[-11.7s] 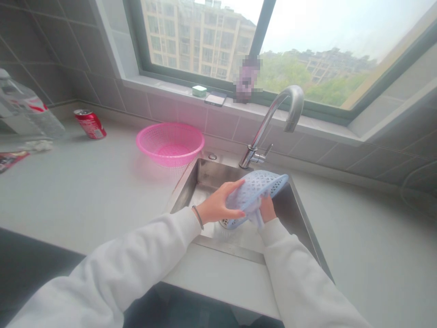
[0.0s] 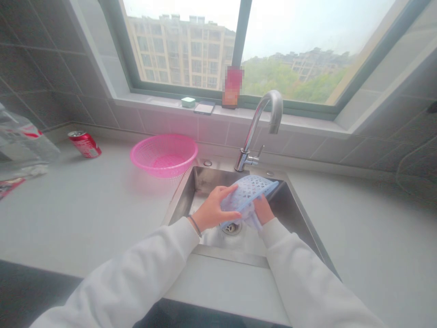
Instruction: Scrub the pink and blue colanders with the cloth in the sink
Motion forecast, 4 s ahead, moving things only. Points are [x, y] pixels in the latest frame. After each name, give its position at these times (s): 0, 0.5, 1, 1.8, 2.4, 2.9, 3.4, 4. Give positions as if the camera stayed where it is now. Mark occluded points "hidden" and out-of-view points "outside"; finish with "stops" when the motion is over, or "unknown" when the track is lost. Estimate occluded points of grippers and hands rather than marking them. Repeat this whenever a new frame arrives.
pale lavender cloth: hidden [247, 210] [246, 210] hidden hidden hidden [247, 220] hidden

